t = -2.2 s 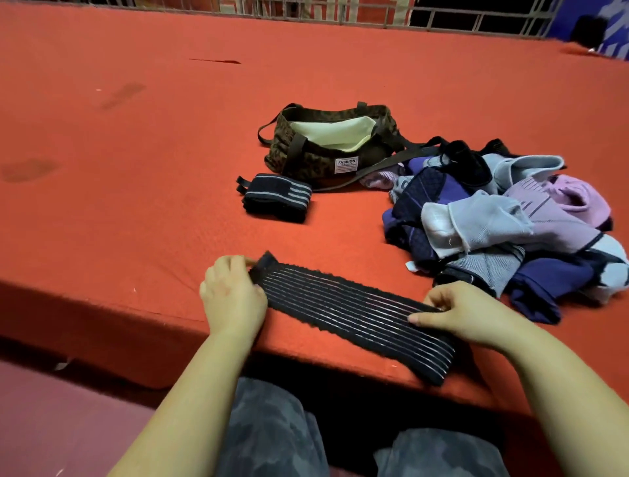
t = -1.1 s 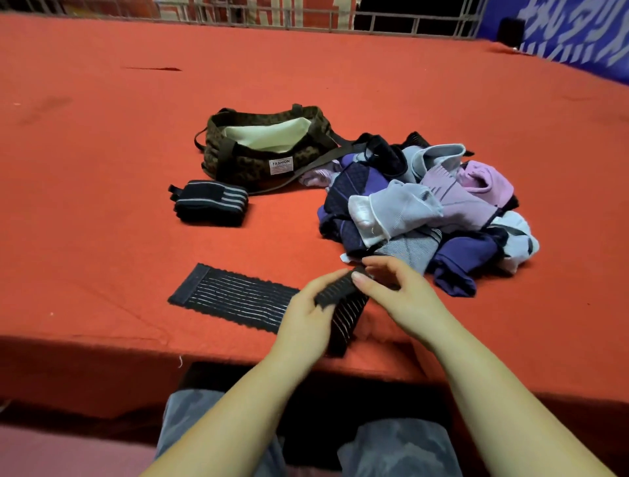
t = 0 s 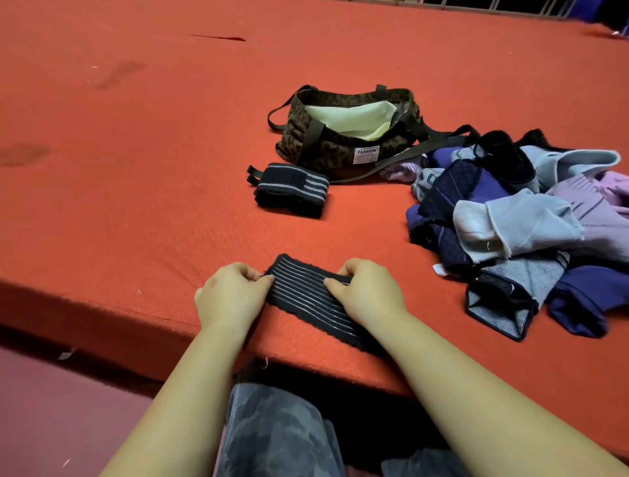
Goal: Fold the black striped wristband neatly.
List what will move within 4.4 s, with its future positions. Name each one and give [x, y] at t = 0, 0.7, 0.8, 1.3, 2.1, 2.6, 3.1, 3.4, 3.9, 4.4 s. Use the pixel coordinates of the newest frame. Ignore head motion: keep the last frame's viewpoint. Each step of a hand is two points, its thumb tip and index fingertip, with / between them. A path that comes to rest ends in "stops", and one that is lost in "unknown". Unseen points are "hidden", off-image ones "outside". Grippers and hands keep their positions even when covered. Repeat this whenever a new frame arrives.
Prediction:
black striped wristband: [314, 300] [359, 310] [386, 311] [391, 327] [395, 322] [401, 329] [292, 239] [286, 226] [296, 229] [304, 234]
left hand: [266, 268]/[260, 282] [287, 282]/[285, 269] [320, 296]/[315, 284] [363, 324]/[356, 310] [359, 303]/[347, 305] [369, 316]/[354, 317] [265, 235]/[259, 230] [255, 218]/[254, 214] [289, 257]/[274, 239] [485, 219]/[451, 213]
right hand: [325, 276]/[337, 281] [387, 298]/[412, 299] [424, 289]/[444, 281] [396, 296]/[397, 260] [366, 335]/[358, 329] [400, 327]/[417, 313] [300, 261]/[302, 227] [286, 255]/[295, 219] [304, 275]/[322, 231] [514, 235]/[518, 216]

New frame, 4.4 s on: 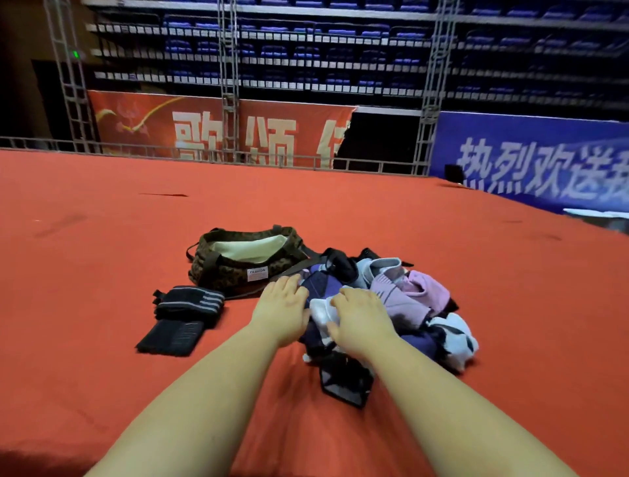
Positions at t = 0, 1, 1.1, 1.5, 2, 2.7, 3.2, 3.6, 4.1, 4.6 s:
black striped wristband: [369, 255] [361, 255] [362, 249] [358, 213] [341, 210] [326, 223] [312, 226] [287, 224] [276, 249] [256, 264]
white patterned sock: [377, 269] [377, 269] [377, 269] [377, 269] [377, 269] [358, 280] [354, 279] [345, 271] [342, 282] [334, 258]
left hand: [308, 310]/[297, 310] [353, 262]/[350, 260] [352, 251]/[351, 250] [351, 204]/[352, 206] [338, 182]/[339, 185] [310, 201]/[313, 204] [292, 206]/[296, 209] [264, 207]/[268, 209] [252, 234]/[256, 236] [230, 256]/[233, 258]
right hand: [329, 319]/[334, 306] [367, 252]/[371, 253] [368, 242]/[370, 243] [371, 216]/[377, 213] [359, 243]/[362, 240] [354, 255]/[359, 255] [356, 249]/[363, 255] [343, 233]/[345, 240] [336, 244]/[340, 253] [314, 251]/[317, 266]

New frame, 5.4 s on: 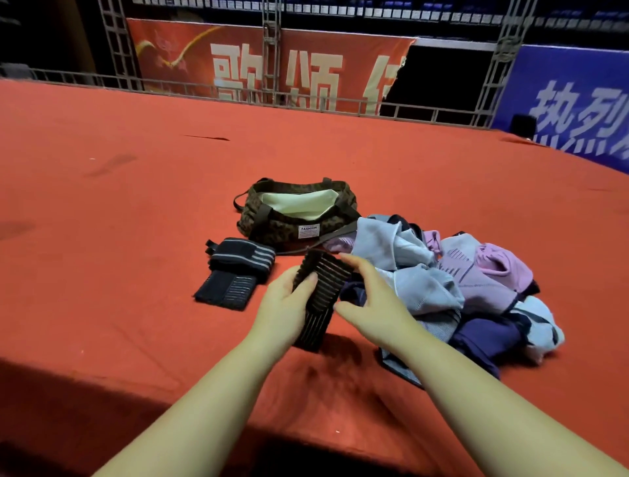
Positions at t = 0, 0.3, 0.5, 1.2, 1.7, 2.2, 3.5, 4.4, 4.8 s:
black striped wristband: [320, 295] [315, 318] [299, 326] [342, 391] [345, 391] [321, 376] [253, 352] [294, 364] [297, 376]
left hand: [320, 272]/[327, 274] [279, 270]/[293, 267] [250, 286]/[261, 288] [357, 395]/[333, 364] [462, 435]/[424, 364] [327, 337]/[331, 344] [240, 346]/[233, 353] [237, 355]/[240, 340] [263, 360]/[275, 355]
right hand: [335, 304]/[332, 265] [318, 310]/[320, 312] [322, 348]/[323, 343] [392, 393]/[414, 390] [410, 350]/[409, 357] [334, 341]/[324, 327] [242, 371]/[243, 332] [233, 381]/[247, 347] [323, 392]/[358, 354]

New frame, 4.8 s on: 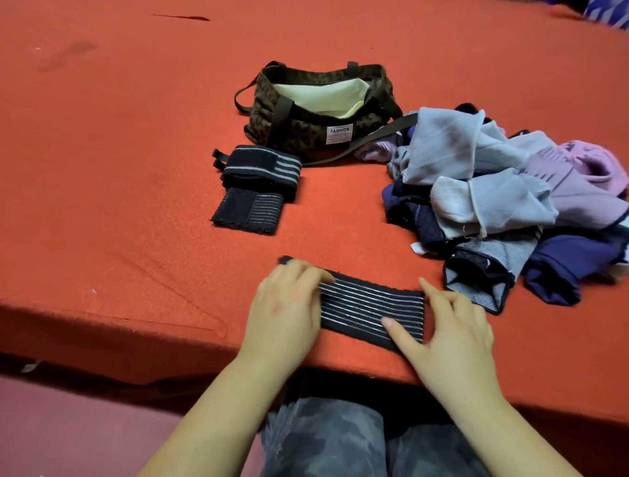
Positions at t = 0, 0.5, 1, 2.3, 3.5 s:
black striped wristband: [362, 309] [358, 293] [332, 293] [249, 208] [245, 204]
left hand: [314, 291]/[326, 284] [413, 291]/[416, 292] [308, 281]/[306, 284] [213, 208]/[220, 200] [380, 207]/[366, 189]
right hand: [385, 321]/[419, 278] [414, 299]/[417, 268] [314, 316]/[308, 286] [259, 230]/[261, 206] [390, 231]/[395, 195]

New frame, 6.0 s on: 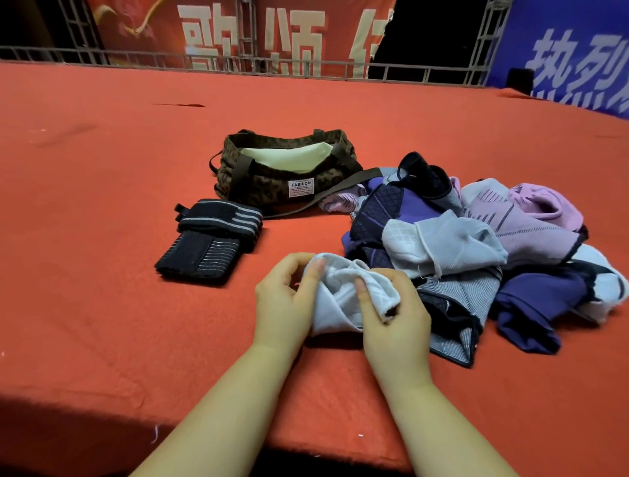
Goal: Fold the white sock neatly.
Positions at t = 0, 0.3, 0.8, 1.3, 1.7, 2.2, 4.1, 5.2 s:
white patterned sock: [346, 292] [335, 288] [332, 283] [343, 275] [356, 283] [343, 287] [349, 324] [366, 335]
left hand: [322, 257]/[325, 264] [282, 253]/[301, 259] [256, 250]/[277, 251] [255, 238]/[267, 237] [329, 290]/[300, 252] [261, 245]/[267, 242] [255, 273]/[260, 301] [267, 274]/[279, 288]
right hand: [358, 280]/[362, 276] [376, 277]/[366, 276] [399, 277]/[383, 276] [418, 273]/[403, 270] [408, 265]/[399, 284] [416, 272]/[404, 282] [427, 289]/[455, 329] [448, 318]/[466, 301]

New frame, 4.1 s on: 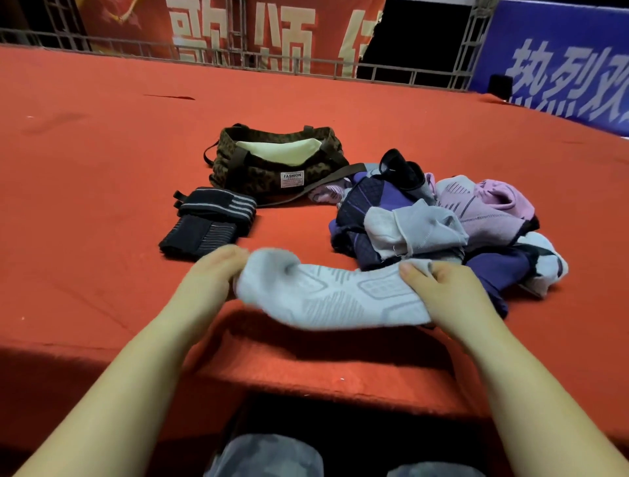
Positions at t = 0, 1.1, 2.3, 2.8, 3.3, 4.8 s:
white patterned sock: [334, 295] [348, 304] [317, 318] [309, 326] [304, 331] [291, 340]
left hand: [254, 248]/[259, 270] [265, 248]/[275, 258] [237, 264]/[248, 278] [230, 295]/[225, 275] [230, 351]/[239, 338] [243, 340]/[234, 292]
right hand: [399, 262]/[421, 294] [414, 283]/[430, 271] [382, 323]/[404, 320] [373, 305]/[381, 279] [354, 355]/[354, 343] [305, 353]/[322, 295]

